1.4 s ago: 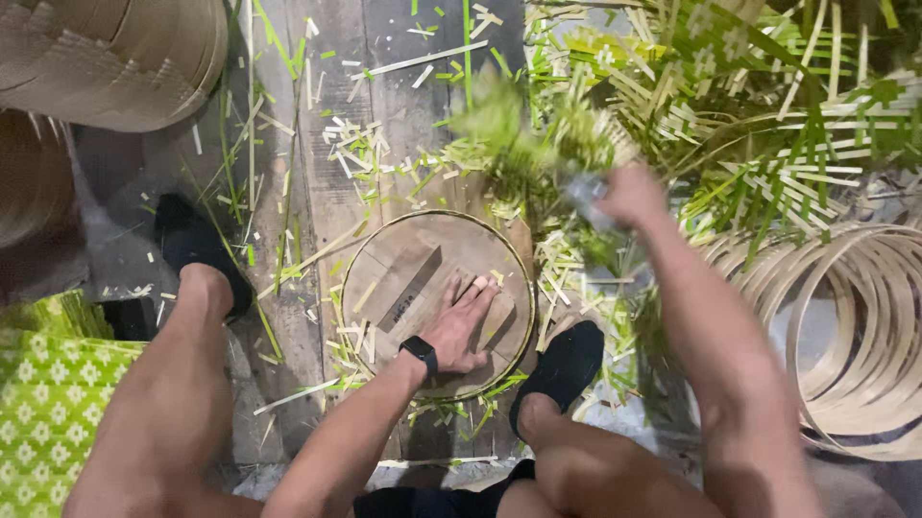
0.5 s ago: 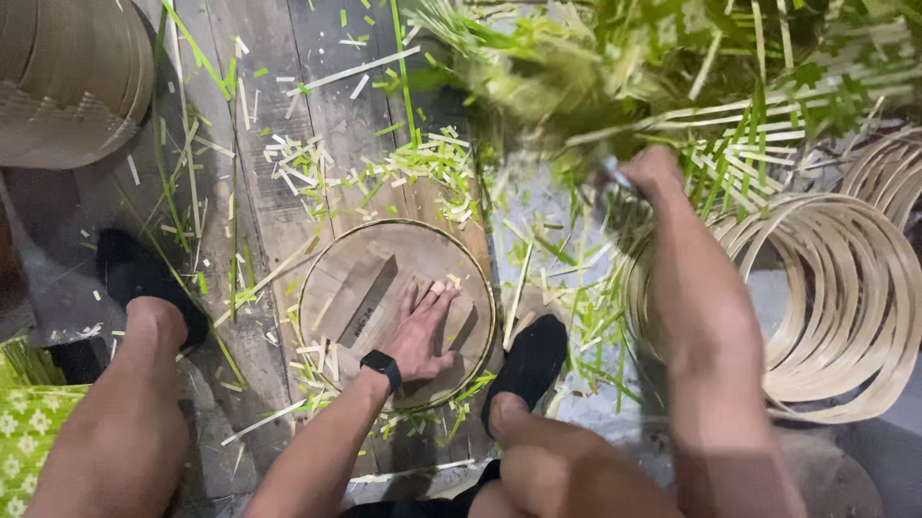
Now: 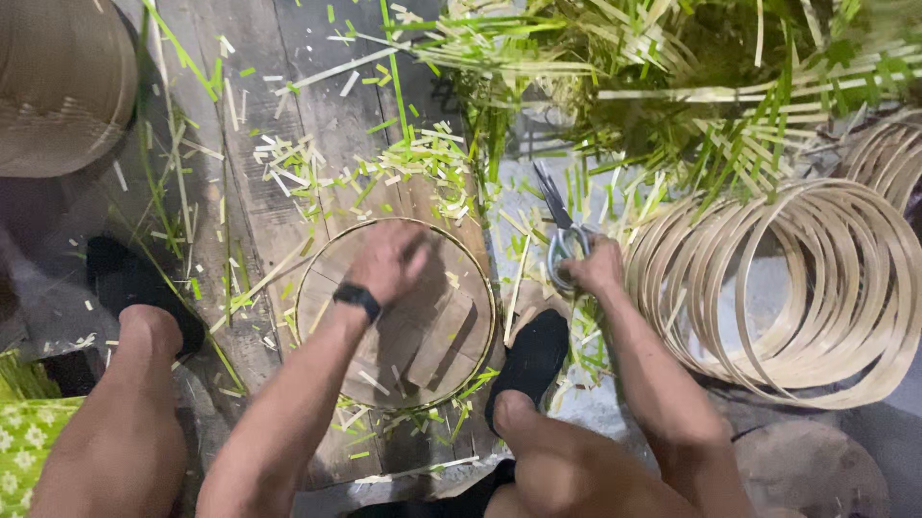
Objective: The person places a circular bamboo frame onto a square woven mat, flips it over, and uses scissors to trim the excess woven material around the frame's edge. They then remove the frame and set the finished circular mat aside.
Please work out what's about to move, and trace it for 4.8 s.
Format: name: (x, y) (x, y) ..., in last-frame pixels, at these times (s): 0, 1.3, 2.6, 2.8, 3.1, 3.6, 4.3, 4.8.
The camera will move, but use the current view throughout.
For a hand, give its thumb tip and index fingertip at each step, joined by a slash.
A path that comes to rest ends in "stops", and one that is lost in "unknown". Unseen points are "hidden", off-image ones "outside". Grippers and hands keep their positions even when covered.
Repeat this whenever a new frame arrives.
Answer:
round wooden mold: (393, 312) (393, 312) (403, 253) (403, 257) (403, 258) (392, 201) (442, 296) (480, 340)
round green woven tray: (393, 315) (392, 312) (400, 256) (401, 260) (400, 261) (363, 189) (345, 216) (346, 194)
left hand: (425, 249)/(422, 237) (340, 245)/(327, 242) (376, 340)/(370, 347) (376, 345)/(372, 351) (347, 325)/(342, 324) (323, 280)/(297, 263) (242, 217)/(233, 196) (349, 283)/(357, 282)
right hand: (564, 264)/(580, 248) (479, 314)/(491, 308) (496, 283)/(501, 278) (494, 283)/(502, 281) (496, 283)/(507, 274) (413, 238)/(404, 220) (493, 308)/(476, 274) (543, 355)/(524, 307)

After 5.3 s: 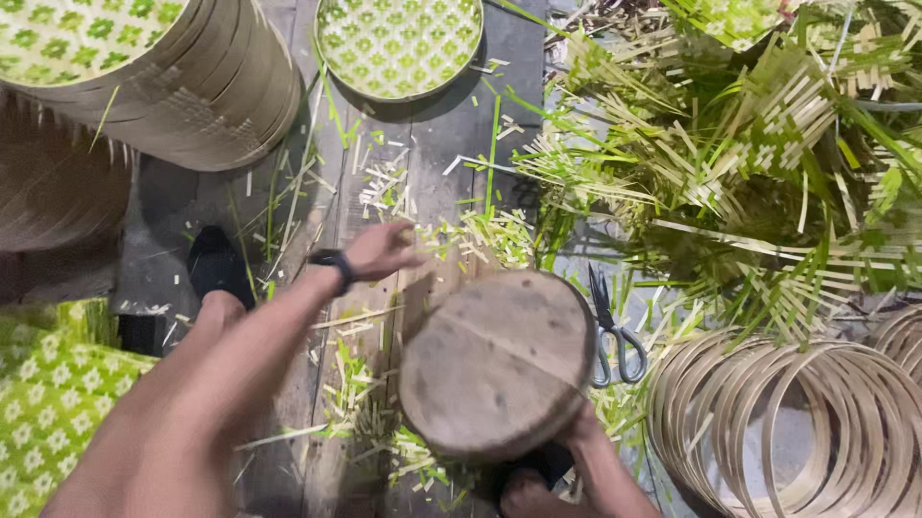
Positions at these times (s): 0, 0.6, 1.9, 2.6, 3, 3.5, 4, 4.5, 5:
round wooden mold: (497, 363) (470, 312) (450, 297) hidden hidden hidden hidden hidden hidden
square green woven mat: (50, 410) (50, 410) outside (394, 286) (438, 300) (438, 297) (426, 285) stops
bamboo hoop: (847, 439) (847, 439) (847, 439) (847, 439) (847, 439) (847, 439) (847, 439) (847, 439) (909, 468)
left hand: (419, 262)/(412, 222) (115, 455)/(61, 432) (30, 503)/(26, 493) (375, 469)/(394, 419) (404, 356)/(376, 327) (404, 348)/(366, 312) (422, 411)/(445, 337) (430, 406)/(451, 338) (442, 408)/(462, 338)
right hand: (585, 393)/(541, 362) (527, 354)/(512, 342) (562, 381)/(581, 373) (572, 332)/(559, 335) (535, 326)/(532, 316) (535, 323)/(536, 314) (526, 318)/(531, 315) (535, 317)/(549, 312) (808, 455)/(814, 453)

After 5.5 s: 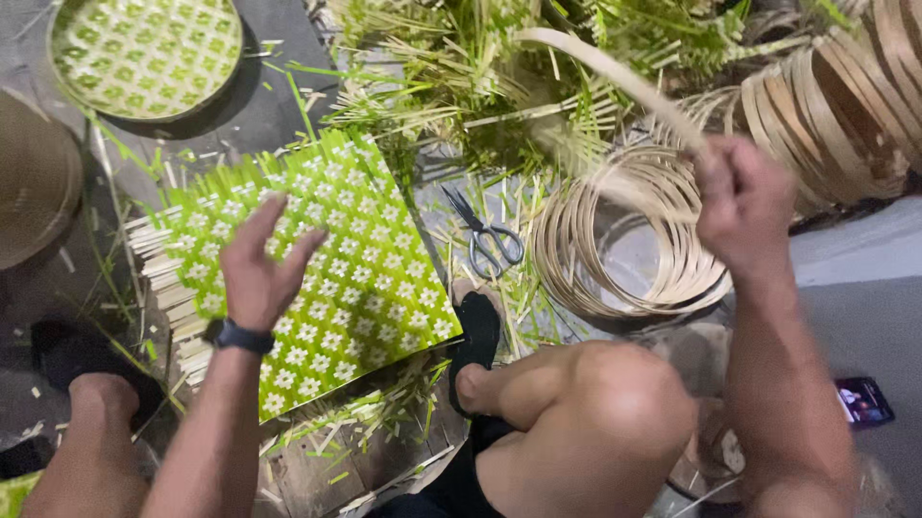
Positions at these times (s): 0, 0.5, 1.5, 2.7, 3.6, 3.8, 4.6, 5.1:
bamboo hoop: (622, 132) (373, 279) (423, 315) (377, 411) (377, 389) (374, 393) (386, 372) (356, 372)
left hand: (319, 239)/(283, 200) (249, 185)/(282, 211) (270, 279)/(302, 282) (262, 358)/(302, 389) (250, 356)/(286, 364) (258, 352)/(275, 381) (294, 297)/(323, 307) (223, 333)/(235, 366)
right hand: (705, 147)/(690, 153) (409, 135)/(425, 120) (387, 198)/(438, 183) (271, 392)/(296, 354) (303, 318)/(343, 294) (291, 322)/(335, 288) (329, 262)/(346, 258) (273, 285)/(339, 255)

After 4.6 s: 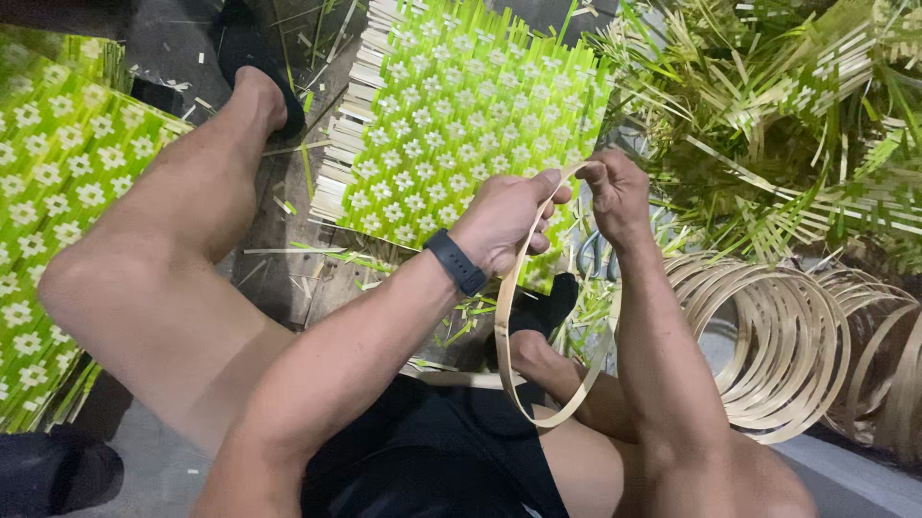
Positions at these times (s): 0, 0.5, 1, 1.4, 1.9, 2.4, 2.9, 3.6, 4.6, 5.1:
bamboo hoop: (562, 294) (576, 278) (649, 272) (619, 256) (600, 225) (585, 151) (608, 111) (638, 152) (563, 95) (702, 77)
left hand: (555, 172)/(565, 199) (491, 154)/(480, 188) (456, 120)/(443, 168) (479, 116)/(465, 164) (499, 138)/(491, 183) (437, 77)/(442, 120) (430, 98)/(447, 140) (492, 166)/(495, 203) (398, 52)/(421, 97) (499, 86)/(492, 78)
right hand: (588, 166)/(582, 173) (558, 149)/(621, 169) (553, 95)/(635, 112) (596, 94)/(658, 131) (741, 123)/(712, 141) (788, 141)/(733, 162) (783, 164)/(740, 145) (802, 182)/(760, 169) (740, 167)/(698, 170) (897, 127)/(871, 136)

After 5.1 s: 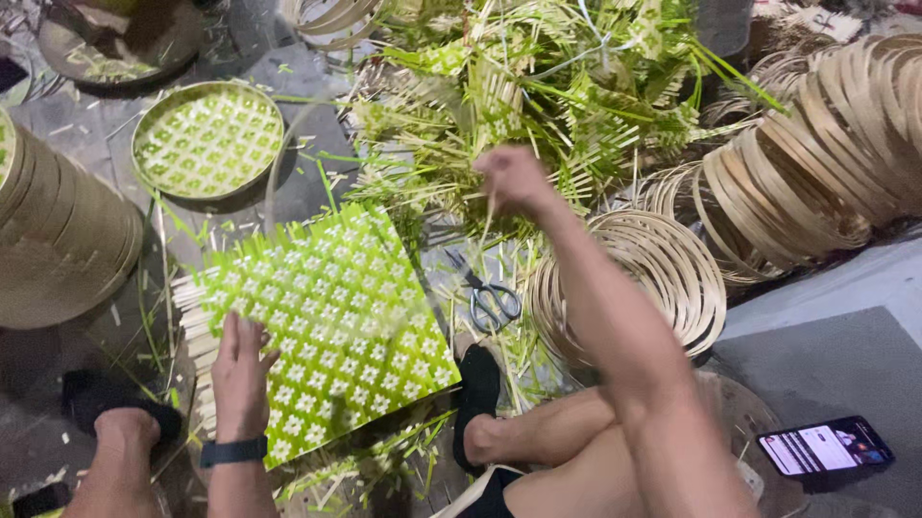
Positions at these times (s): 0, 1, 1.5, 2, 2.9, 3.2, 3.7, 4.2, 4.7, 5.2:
bamboo hoop: (382, 209) (619, 38) stops
bunch of bamboo hoops: hidden outside outside (818, 113) (649, 263) (637, 271) stops
bamboo hoop: hidden hidden hidden hidden hidden (663, 265) (672, 264) (505, 218) (422, 354) (419, 403)
right hand: (486, 165)/(482, 176) (840, 160)/(917, 124) (864, 177)/(891, 161) (749, 209)/(739, 190) (639, 310)/(640, 304) (638, 320)/(641, 320) (663, 289)/(674, 288) (606, 147)/(593, 158) (338, 295)/(364, 260) (314, 372)/(332, 352)

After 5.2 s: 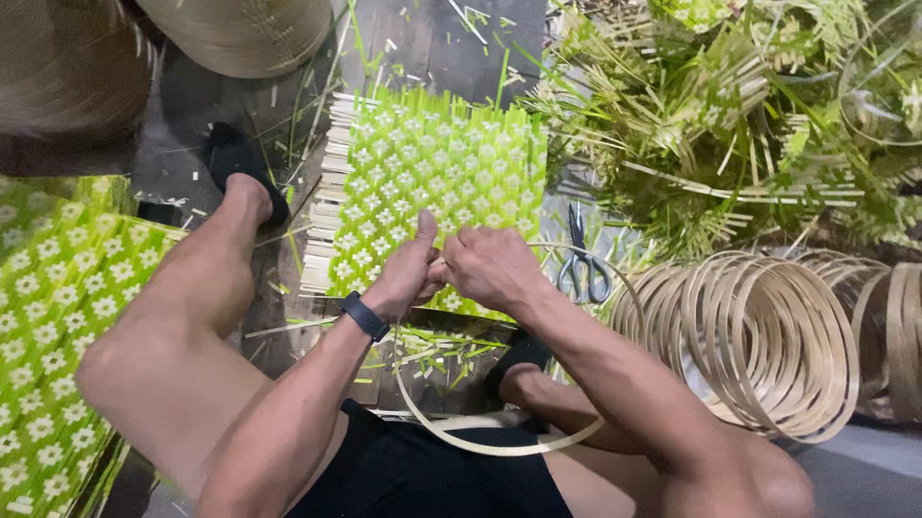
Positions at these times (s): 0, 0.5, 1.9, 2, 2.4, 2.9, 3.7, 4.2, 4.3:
bamboo hoop: (519, 348) (540, 298) (531, 342) (533, 340) (510, 342) (498, 357) (523, 328) (519, 284) (522, 280)
left hand: (422, 213)/(425, 273) (426, 218)/(445, 241) (435, 252)/(437, 281) (428, 248)/(428, 279) (417, 264)/(420, 292) (411, 249)/(410, 282) (450, 210)/(446, 244) (431, 212)/(428, 247) (427, 212)/(426, 247)
right hand: (439, 267)/(462, 257) (527, 196)/(566, 208) (463, 255)/(502, 240) (454, 253)/(492, 243) (455, 255)/(489, 237) (417, 265)/(453, 260) (481, 215)/(525, 227) (561, 179)/(570, 198) (583, 171)/(586, 205)

